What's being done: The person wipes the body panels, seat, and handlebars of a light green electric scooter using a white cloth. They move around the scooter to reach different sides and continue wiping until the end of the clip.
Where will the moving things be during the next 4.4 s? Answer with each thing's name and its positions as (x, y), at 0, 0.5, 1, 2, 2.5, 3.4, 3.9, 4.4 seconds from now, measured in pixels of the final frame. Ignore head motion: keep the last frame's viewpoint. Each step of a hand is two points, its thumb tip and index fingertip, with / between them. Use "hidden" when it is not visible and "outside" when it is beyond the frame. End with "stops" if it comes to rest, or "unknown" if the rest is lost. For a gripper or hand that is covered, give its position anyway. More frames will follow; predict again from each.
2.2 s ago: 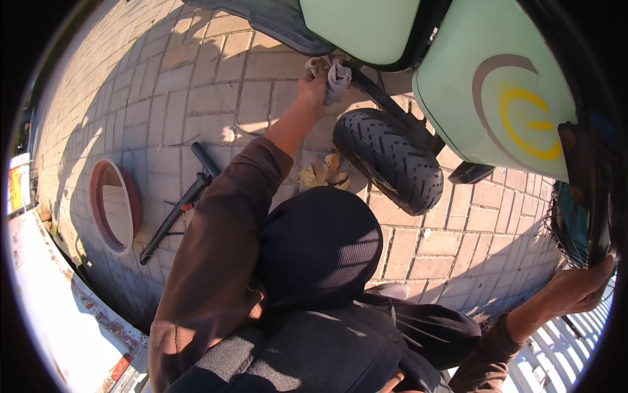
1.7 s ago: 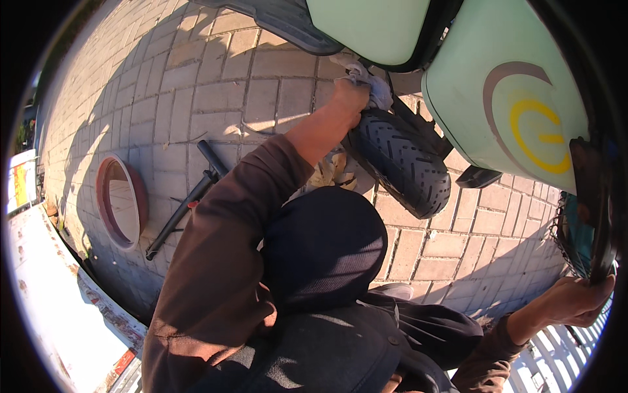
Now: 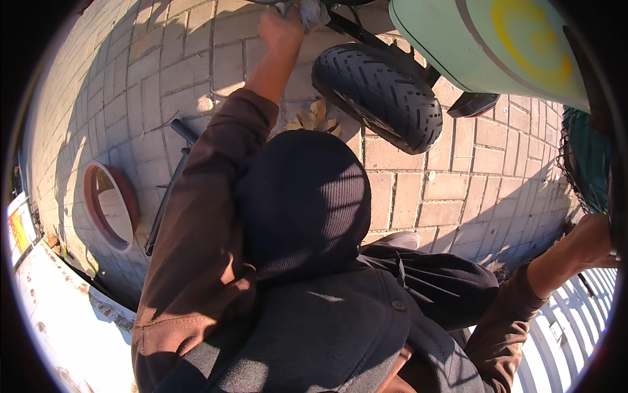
white cloth: (308, 13) (326, 23) (358, 21) (303, 17) (313, 31) (310, 30) (311, 44) (327, 29)
left hand: (293, 8)/(288, 9) (317, 26)/(318, 12) (328, 37)/(340, 28) (296, 24)/(291, 15) (306, 27)/(306, 25) (292, 26)/(301, 19) (304, 37)/(303, 39) (311, 20)/(320, 21)

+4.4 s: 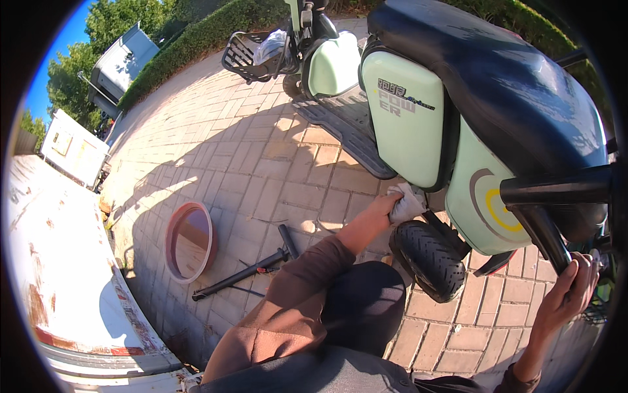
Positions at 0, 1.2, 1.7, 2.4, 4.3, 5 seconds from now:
white cloth: (407, 202) (425, 189) (410, 203) (374, 215) (228, 9) (234, 7)
left hand: (399, 193)/(404, 195) (416, 183)/(419, 167) (409, 199)/(408, 191) (381, 214)/(367, 214) (224, 8)/(234, 13) (220, 2)/(227, 7)
right hand: (576, 263)/(575, 256) (580, 284)/(583, 275) (576, 308)/(579, 299) (558, 332)/(565, 310) outside outside

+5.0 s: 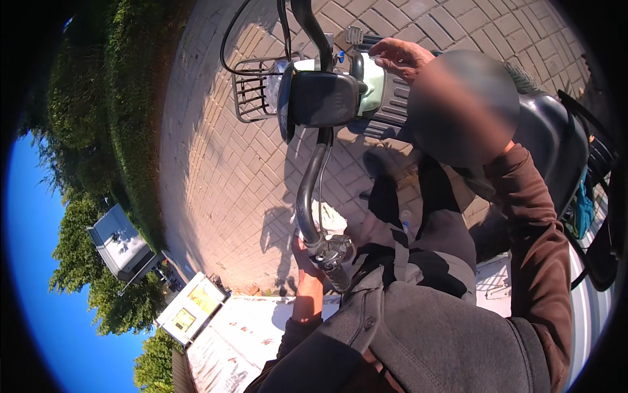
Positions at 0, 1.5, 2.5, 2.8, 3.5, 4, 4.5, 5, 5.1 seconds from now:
white cloth: (328, 218) (354, 243) (337, 241) (341, 244) (336, 242) (339, 247) stops
left hand: (310, 228)/(313, 220) (352, 259)/(330, 243) (334, 258)/(308, 237) (338, 255)/(307, 231) (328, 251)/(304, 233) stops
right hand: (375, 63)/(370, 57) (382, 34)/(379, 27) (442, 18)/(427, 11) (411, 141)/(398, 123) (366, 229)/(351, 214) (353, 230)/(338, 221) (357, 235)/(340, 220) (349, 247)/(336, 223) (348, 247)/(336, 223)

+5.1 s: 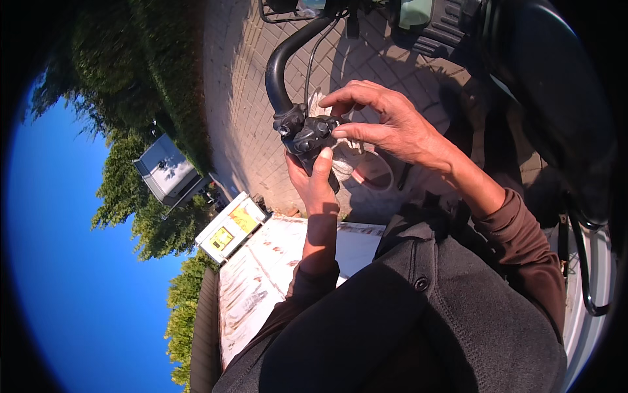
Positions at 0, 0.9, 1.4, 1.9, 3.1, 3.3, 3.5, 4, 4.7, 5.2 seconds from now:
white cloth: (341, 147) (343, 146) (339, 145) (339, 97) (277, 103) (278, 93) (272, 75) (257, 70) (265, 73) (264, 70)
left hand: (325, 149)/(301, 130) (328, 148)/(305, 128) (324, 147)/(303, 126) (348, 146)/(334, 121) (266, 97)/(275, 87) (268, 85)/(277, 78) (264, 70)/(273, 62) (251, 64)/(258, 61) (259, 68)/(266, 65) (258, 66)/(265, 62)
right hand: (337, 137)/(325, 106) (333, 131)/(322, 115) (339, 129)/(329, 111) (321, 145)/(349, 104) (358, 149)/(402, 155) (369, 158)/(409, 164) (385, 172)/(426, 183) (443, 246)/(469, 235) (465, 259)/(485, 232) (456, 237)/(475, 220)

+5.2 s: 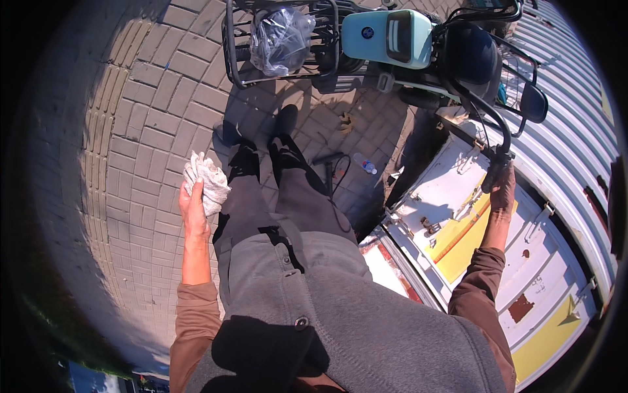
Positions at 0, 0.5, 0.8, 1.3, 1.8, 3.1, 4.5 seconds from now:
white cloth: (207, 183) (204, 176) (203, 167) (286, 167) (410, 186) (382, 142) (309, 76)
left hand: (198, 179)/(199, 171) (197, 171)/(197, 161) (198, 161)/(198, 149) (275, 152)/(283, 146) (335, 156)/(323, 147) (283, 75)/(284, 66) (296, 69)/(298, 64)
right hand: (511, 161)/(504, 153) (507, 161)/(503, 157) (504, 158)/(501, 153) (332, 183)/(346, 151) (416, 191)/(415, 178) (397, 142)/(388, 137) (318, 79)/(317, 72)

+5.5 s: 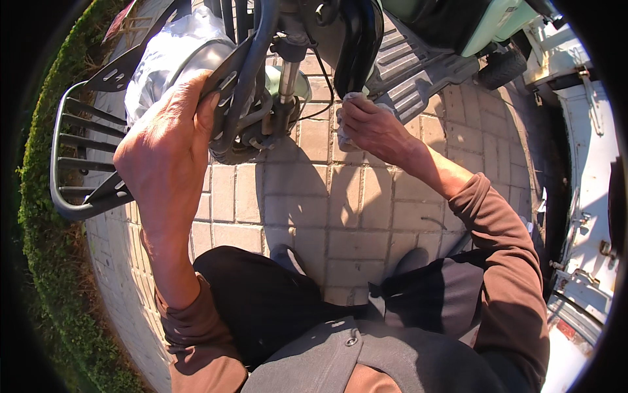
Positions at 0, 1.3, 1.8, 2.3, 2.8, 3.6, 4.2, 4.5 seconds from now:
white cloth: (349, 128) (354, 112) outside outside outside (356, 90) (344, 95) (332, 90)
left hand: (209, 97)/(204, 79) (197, 98)/(188, 81) (209, 100)/(198, 81) (209, 104)/(203, 80) (212, 102)/(205, 77) (214, 99)/(211, 78) (211, 100)/(206, 78) (215, 98)/(211, 75)
right hand: (361, 130)/(347, 117) (360, 89)/(358, 90) outside (305, 2)/outside outside (367, 94)/(358, 76) (334, 81)/(343, 79) (330, 77)/(336, 61)

